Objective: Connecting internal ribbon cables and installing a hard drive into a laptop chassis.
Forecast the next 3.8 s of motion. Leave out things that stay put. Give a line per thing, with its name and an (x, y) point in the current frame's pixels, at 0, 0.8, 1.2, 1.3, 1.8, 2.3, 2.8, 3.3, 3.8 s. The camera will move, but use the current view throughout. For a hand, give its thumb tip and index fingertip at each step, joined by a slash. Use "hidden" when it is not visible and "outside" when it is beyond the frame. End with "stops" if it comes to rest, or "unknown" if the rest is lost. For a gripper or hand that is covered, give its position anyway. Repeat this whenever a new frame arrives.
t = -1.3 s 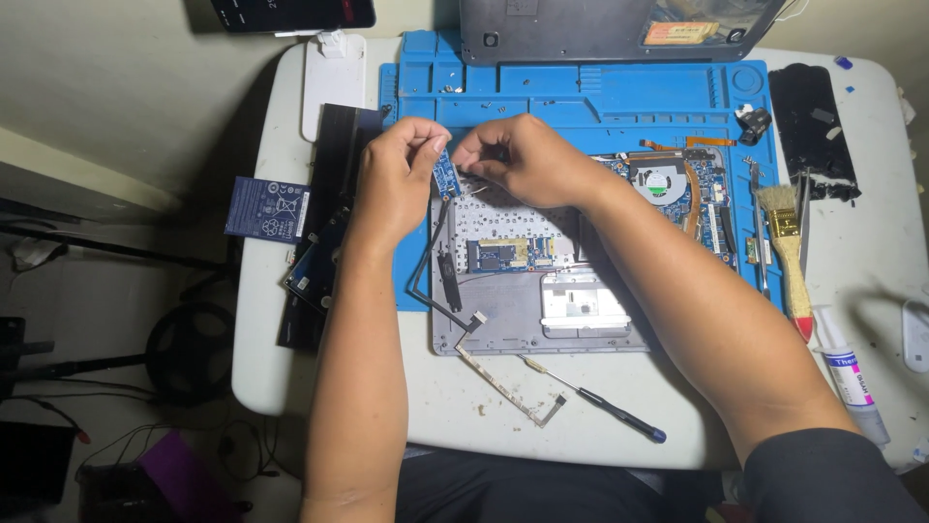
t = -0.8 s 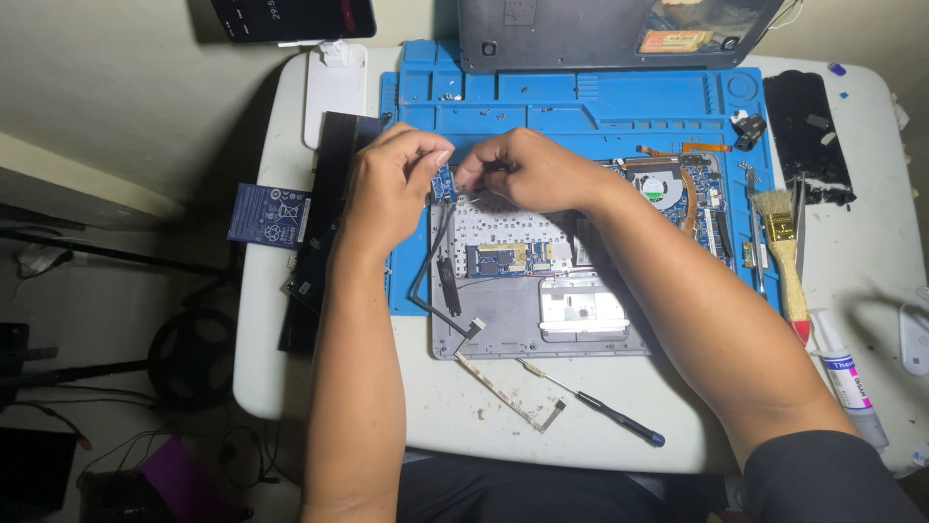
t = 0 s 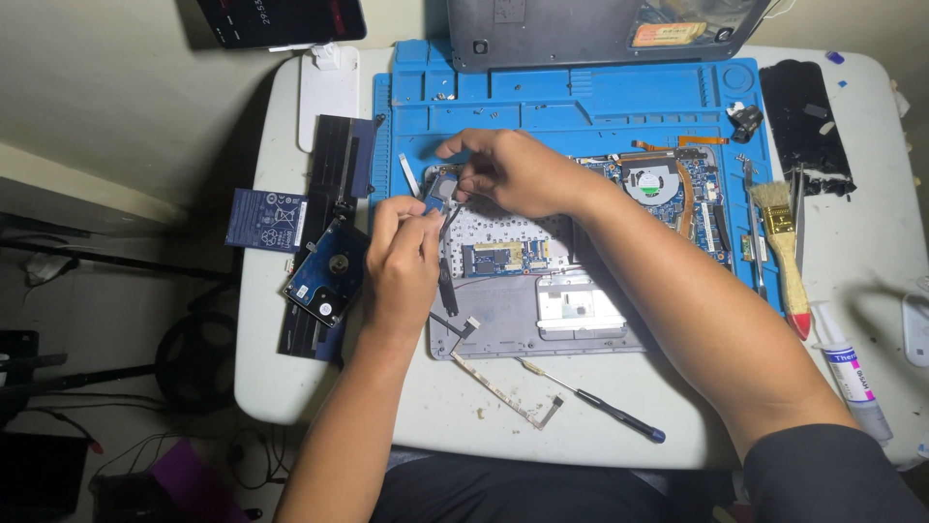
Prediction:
small blue circuit board: (440, 193) (442, 180) (444, 170) (441, 173) (431, 188) (430, 203) stops
black and grey display cable with white connector: (463, 334) (463, 334) (464, 336) (466, 335) (479, 341) (507, 350) stops
left hand: (436, 216)/(439, 222) (446, 205)/(449, 215) (449, 253)/(434, 246) (450, 258)/(445, 254) (454, 269)/(446, 255) (441, 272)/(440, 257) (436, 254)/(424, 228) (444, 236)/(423, 220) (443, 228)/(424, 222)
right hand: (465, 186)/(441, 165) (447, 174)/(441, 152) (450, 157)/(451, 138) (445, 163)/(447, 143) (436, 175)/(435, 159) (436, 196)/(434, 182) (434, 192)/(436, 172) (438, 188)/(445, 169) (439, 202)/(449, 189)

